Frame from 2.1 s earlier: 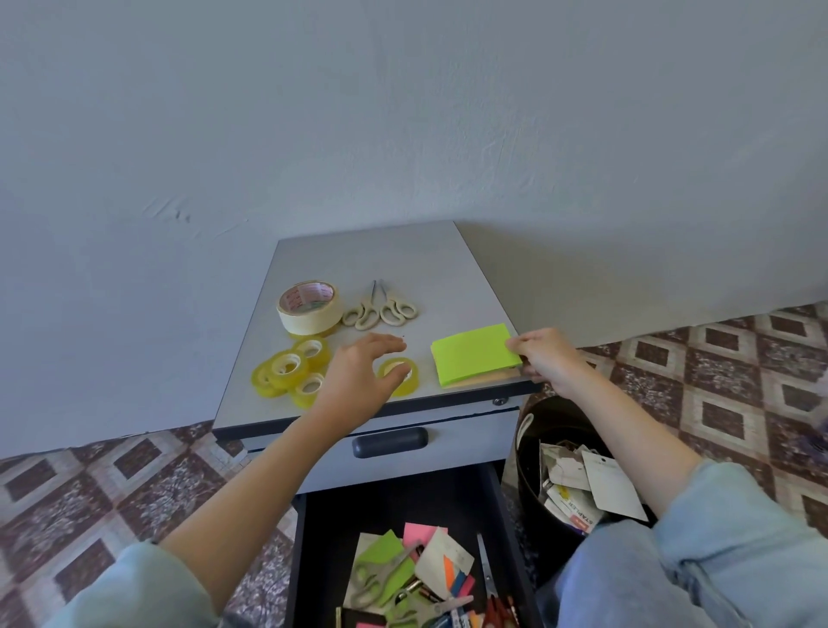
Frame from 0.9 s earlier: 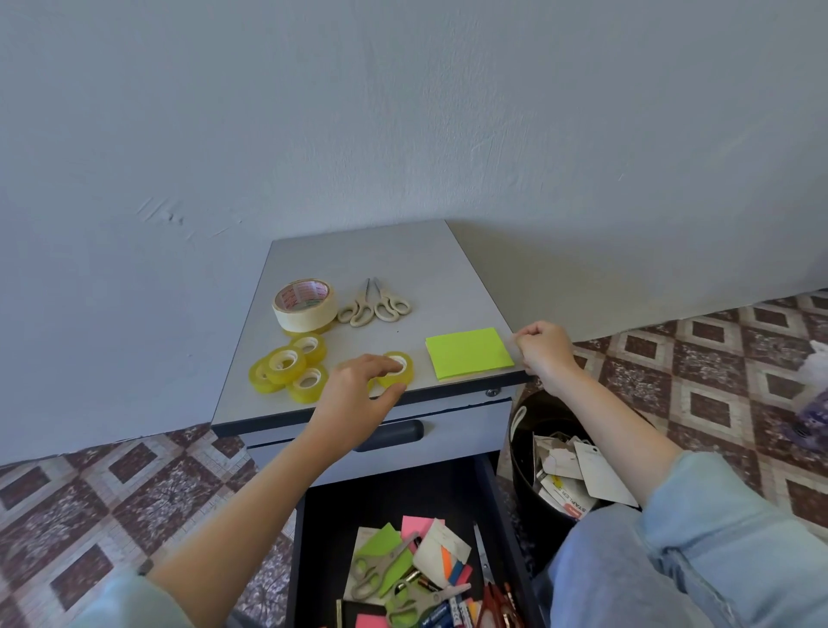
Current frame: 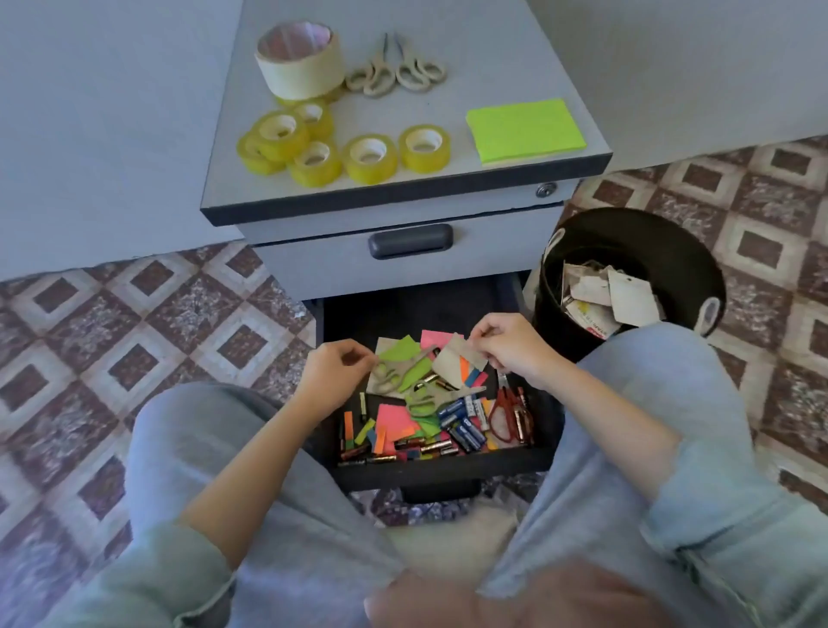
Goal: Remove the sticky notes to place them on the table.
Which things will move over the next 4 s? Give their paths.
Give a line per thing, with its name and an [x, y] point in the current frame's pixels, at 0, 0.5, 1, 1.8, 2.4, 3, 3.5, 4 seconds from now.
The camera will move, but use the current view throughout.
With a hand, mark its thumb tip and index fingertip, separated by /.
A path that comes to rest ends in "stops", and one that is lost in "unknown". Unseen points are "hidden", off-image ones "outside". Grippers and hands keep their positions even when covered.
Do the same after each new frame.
coral pink square sticky note pad: [395, 425] [392, 418] [375, 394] [370, 404] [374, 404] [379, 412] [379, 360] [459, 364]
white lined sticky note pad: [458, 361] [458, 361] [458, 361] [457, 361] [449, 363] [455, 343] [461, 293] [449, 275]
left hand: [374, 355]/[376, 360] [385, 418]/[381, 416] [365, 380]/[365, 380] [362, 398]/[358, 398] [363, 398]/[361, 397] [367, 399]/[364, 399] [362, 339]/[363, 339] [440, 352]/[444, 341]
right hand: [473, 343]/[473, 348] [467, 355]/[463, 360] [463, 355]/[458, 360] [471, 367]/[465, 334] [458, 348]/[461, 360] [480, 335]/[480, 346] [489, 278]/[476, 282] [474, 272]/[466, 264]

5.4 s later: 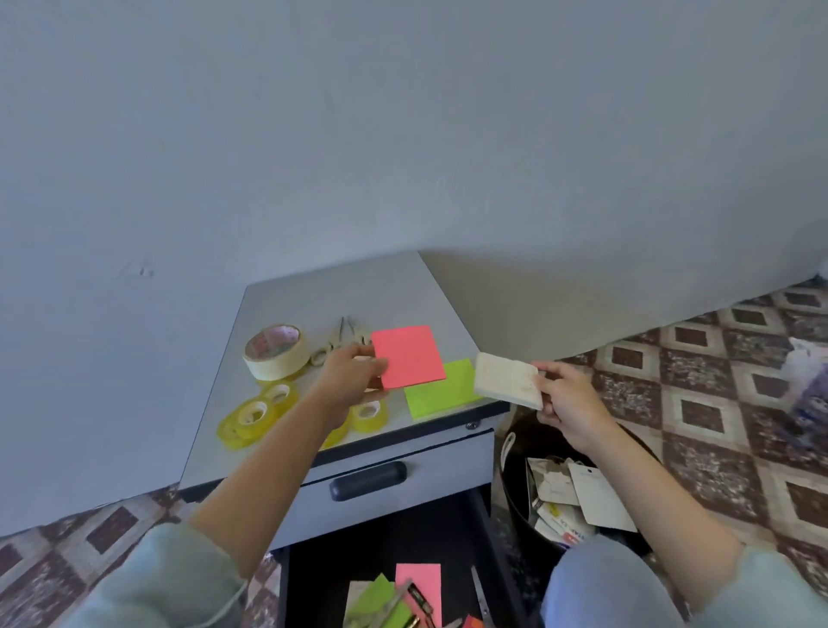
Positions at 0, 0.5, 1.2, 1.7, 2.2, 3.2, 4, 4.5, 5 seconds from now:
coral pink square sticky note pad: [408, 356] [434, 338] [424, 354] stops
white lined sticky note pad: [508, 381] [558, 393] [508, 347] [436, 335] [440, 343] stops
left hand: [384, 365]/[386, 356] [412, 342]/[405, 320] [425, 342]/[407, 319] [363, 360]/[356, 341] [356, 362]/[351, 344] [368, 480]/[369, 485] outside outside [353, 627]/outside
right hand: [534, 374]/[526, 364] [585, 387]/[575, 376] [533, 336]/[526, 327] [456, 318]/[448, 313] [461, 324]/[453, 319] [416, 409]/[412, 416] [430, 594]/[430, 599] [424, 590]/[422, 551] [441, 585]/[446, 592]

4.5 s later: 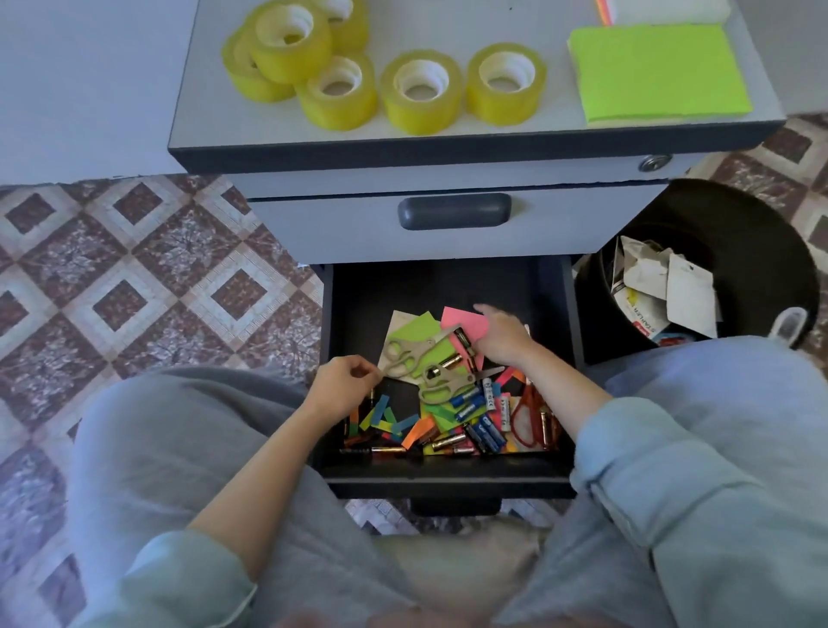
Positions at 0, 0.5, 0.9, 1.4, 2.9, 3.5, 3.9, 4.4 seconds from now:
large light pink sticky note pad: [463, 333] [476, 341] [507, 308] [504, 302] [495, 305] [503, 313] [510, 315] [561, 294]
yellow square sticky note pad: hidden hidden hidden [441, 424] [440, 413] [429, 395] [414, 367] [432, 343]
green square sticky note pad: [442, 409] [442, 409] [442, 409] [446, 390] [416, 370] stops
beige-handled scissors: [414, 352] [414, 352] [414, 352] [400, 337] [375, 318] stops
beige-handled scissors: [452, 383] [452, 383] [463, 378] [419, 353] [371, 341] stops
left hand: [377, 371]/[379, 376] [397, 356]/[401, 361] [456, 384]/[465, 362] [412, 394]/[450, 364] [435, 402]/[425, 393] [416, 391]/[406, 377] [402, 367]/[391, 351] [409, 320]/[418, 341]
right hand: [474, 341]/[475, 306] [491, 341]/[493, 346] [536, 308]/[525, 308] [534, 305]/[518, 302] [523, 307]/[510, 304] [530, 314]/[517, 312] [540, 318]/[527, 316] [606, 298]/[586, 297]

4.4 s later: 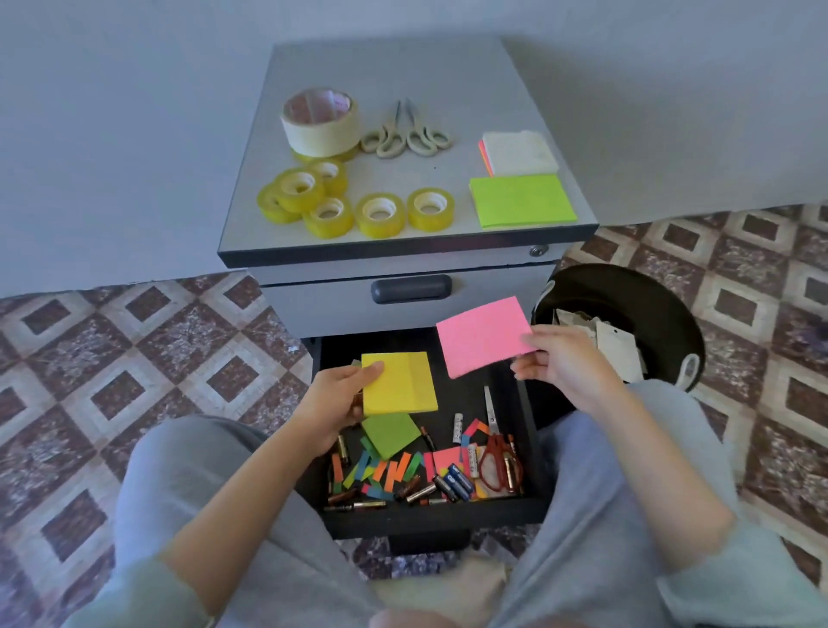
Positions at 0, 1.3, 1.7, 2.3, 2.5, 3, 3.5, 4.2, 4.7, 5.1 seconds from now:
large light pink sticky note pad: [485, 335] [521, 192] stops
yellow square sticky note pad: [399, 382] [421, 284] [423, 284] [474, 190] [511, 139] [526, 133] [521, 153] stops
left hand: [380, 365]/[387, 381] [393, 283]/[411, 284] [394, 285]/[412, 287] [440, 186]/[439, 189] [480, 132]/[482, 133] [497, 131]/[496, 132] [491, 109]/[483, 118] [348, 372]/[353, 381] [400, 423]/[402, 431] [441, 458]/[446, 450]
right hand: [521, 339]/[507, 340] [562, 199]/[559, 197] [560, 197]/[567, 198] [617, 183]/[622, 191] [623, 192]/[625, 199] [647, 219]/[642, 224] [640, 227]/[637, 230] [482, 353]/[478, 356] [471, 392]/[466, 397] [499, 412]/[486, 410]

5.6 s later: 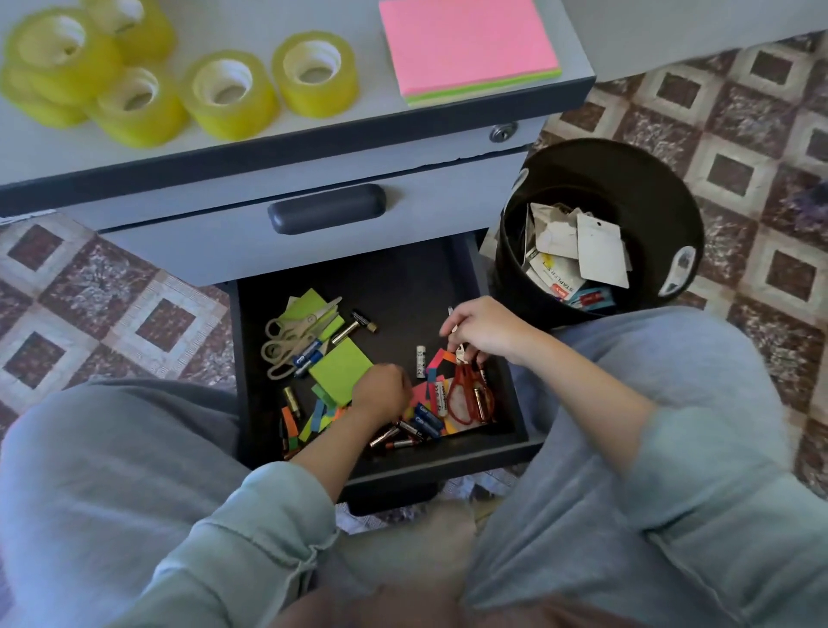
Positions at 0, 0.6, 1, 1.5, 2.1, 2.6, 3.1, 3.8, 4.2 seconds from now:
coral pink square sticky note pad: [422, 395] [350, 363] [304, 382] [314, 387] [315, 389] [305, 377] [288, 369] [257, 172] outside
large yellow sticky note pad: hidden [427, 411] [427, 411] [426, 411] [410, 361] [395, 325] [412, 289] [508, 170] [600, 42]
left hand: [402, 386]/[404, 391] [318, 357]/[316, 359] [275, 378]/[274, 371] [284, 384]/[285, 378] [282, 385]/[288, 381] [262, 365]/[271, 366] [270, 340]/[284, 339] [256, 207]/[253, 171] outside
right hand: [454, 337]/[440, 337] [446, 339]/[433, 349] [443, 385]/[425, 373] [441, 383]/[437, 387] [417, 346]/[417, 348] [424, 308]/[419, 317] [438, 289]/[423, 278] [531, 211]/[532, 163] [635, 51]/[661, 54]

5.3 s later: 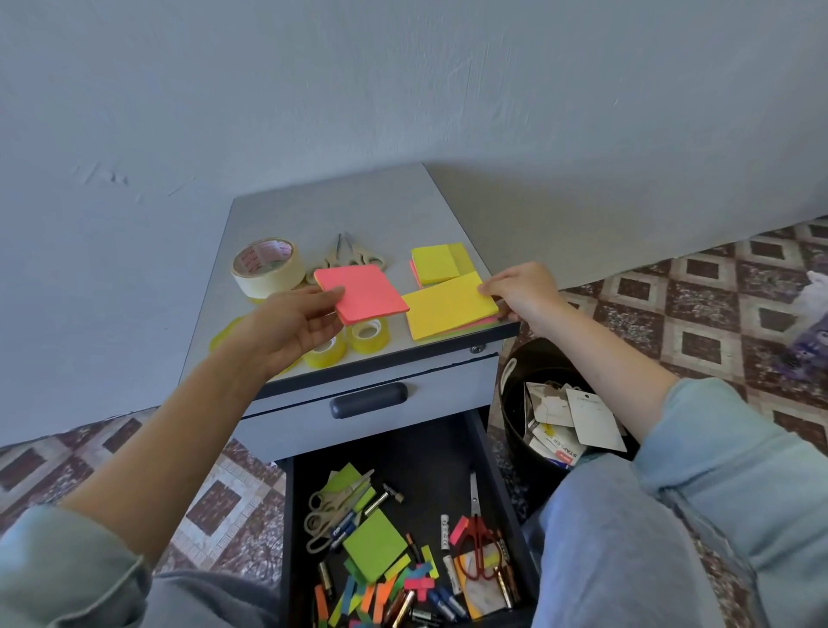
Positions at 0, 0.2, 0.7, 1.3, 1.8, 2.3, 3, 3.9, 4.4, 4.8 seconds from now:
coral pink square sticky note pad: [361, 293] [381, 291] [440, 249] [444, 263] [439, 271] [439, 271] [439, 271] [439, 271] hidden hidden
white lined sticky note pad: hidden hidden hidden hidden hidden hidden hidden [358, 492] [331, 507] [336, 520]
green square sticky note pad: [375, 545] [375, 545] [375, 545] [375, 545] [375, 545] [375, 545] [375, 545] [375, 545] [375, 575] [383, 587]
beige-handled scissors: [335, 499] [335, 499] [335, 499] [335, 499] [335, 499] [335, 499] [340, 479] [304, 528] stops
beige-handled scissors: [330, 521] [330, 521] [330, 521] [330, 521] [330, 521] [330, 521] [353, 494] [352, 573] stops
yellow-green square sticky note pad: [348, 484] [348, 484] [348, 484] [348, 484] [348, 484] [348, 484] [348, 484] [373, 508] [388, 521] [388, 521]
left hand: [343, 290]/[347, 285] [358, 285]/[363, 283] [419, 250]/[416, 254] [421, 254]/[403, 256] [385, 381]/[385, 387] [329, 545]/[333, 543] [356, 504]/[336, 467] [348, 489]/[352, 491] [300, 477]/[304, 481] [330, 527]/[317, 509]
right hand: [478, 285]/[480, 290] [503, 281]/[503, 296] [535, 282]/[531, 294] [543, 302]/[538, 313] [439, 407]/[440, 417] [419, 514]/[417, 521] [463, 543]/[452, 544] [437, 535]/[428, 544] [400, 561]/[399, 550] [412, 576]/[410, 577]

